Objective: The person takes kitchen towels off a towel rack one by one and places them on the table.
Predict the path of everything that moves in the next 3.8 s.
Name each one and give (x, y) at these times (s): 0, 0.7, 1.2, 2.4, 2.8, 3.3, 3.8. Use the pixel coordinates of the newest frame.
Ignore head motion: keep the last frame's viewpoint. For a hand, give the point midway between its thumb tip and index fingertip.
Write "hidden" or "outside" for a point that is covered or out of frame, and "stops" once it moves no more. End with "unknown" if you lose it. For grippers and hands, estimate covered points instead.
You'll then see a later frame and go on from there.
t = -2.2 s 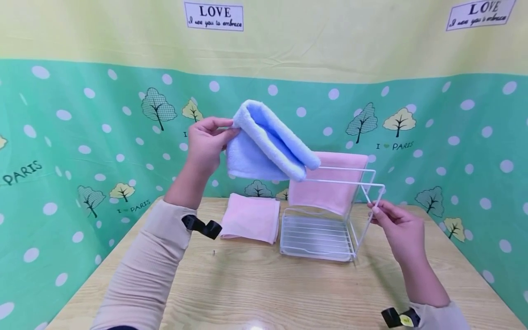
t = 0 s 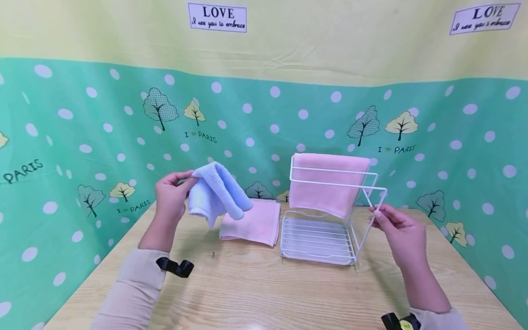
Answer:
light blue towel: (217, 192) (223, 204) (213, 214) (195, 222) stops
left hand: (192, 174) (195, 188) (185, 200) (166, 220) (166, 226) (173, 239) (174, 236)

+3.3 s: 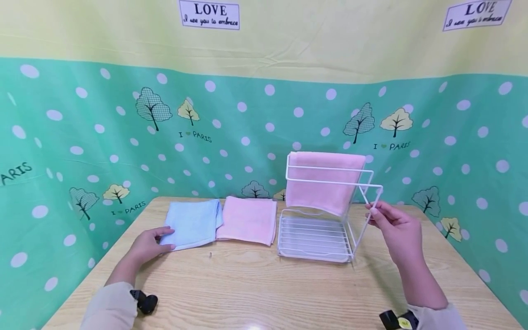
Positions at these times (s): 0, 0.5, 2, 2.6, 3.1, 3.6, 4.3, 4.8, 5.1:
left hand: (169, 241) (169, 238) (159, 227) (161, 227) (179, 217) (197, 211) (228, 202) (248, 195) (259, 187)

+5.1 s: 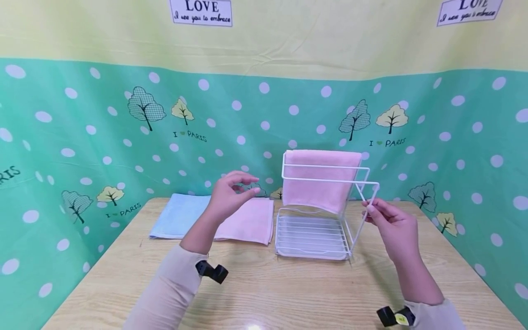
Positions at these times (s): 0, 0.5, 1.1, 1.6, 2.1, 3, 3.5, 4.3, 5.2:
left hand: (255, 187) (272, 170) (285, 157) (296, 152) (306, 152) (309, 158) (306, 156) (317, 158) (322, 155)

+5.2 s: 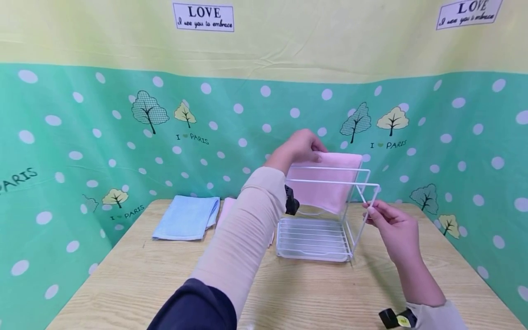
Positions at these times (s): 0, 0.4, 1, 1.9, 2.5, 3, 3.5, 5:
pink towel: (322, 182) (323, 178) (326, 174) (325, 170) (323, 163) (321, 160) (318, 157) (310, 148)
left hand: (322, 157) (322, 152) (325, 149) (320, 144) (314, 137) (310, 134) (306, 132) (293, 126)

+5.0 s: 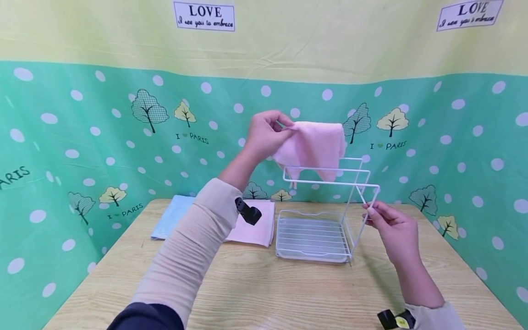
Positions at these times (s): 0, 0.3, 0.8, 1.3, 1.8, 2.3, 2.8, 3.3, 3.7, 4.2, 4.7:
pink towel: (309, 150) (305, 149) (297, 149) (285, 145) (269, 139) (252, 139) (233, 159) (232, 177) (228, 191) (223, 205) (221, 220)
left hand: (292, 127) (286, 127) (272, 129) (254, 126) (235, 117) (215, 116) (204, 128) (204, 148) (202, 163) (197, 180) (193, 197)

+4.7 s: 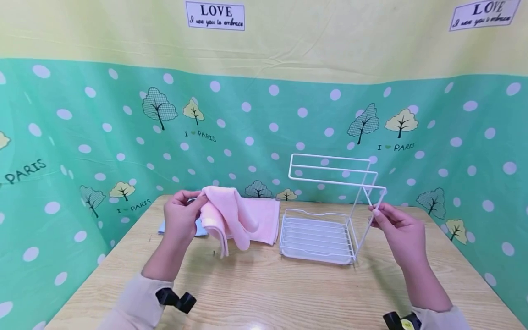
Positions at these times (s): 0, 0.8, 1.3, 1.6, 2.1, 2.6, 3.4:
pink towel: (228, 217) (251, 244) (236, 256) (225, 258) (207, 261) (199, 262) (199, 263)
left hand: (200, 194) (223, 221) (209, 233) (199, 240) (180, 249) (171, 253) (177, 253)

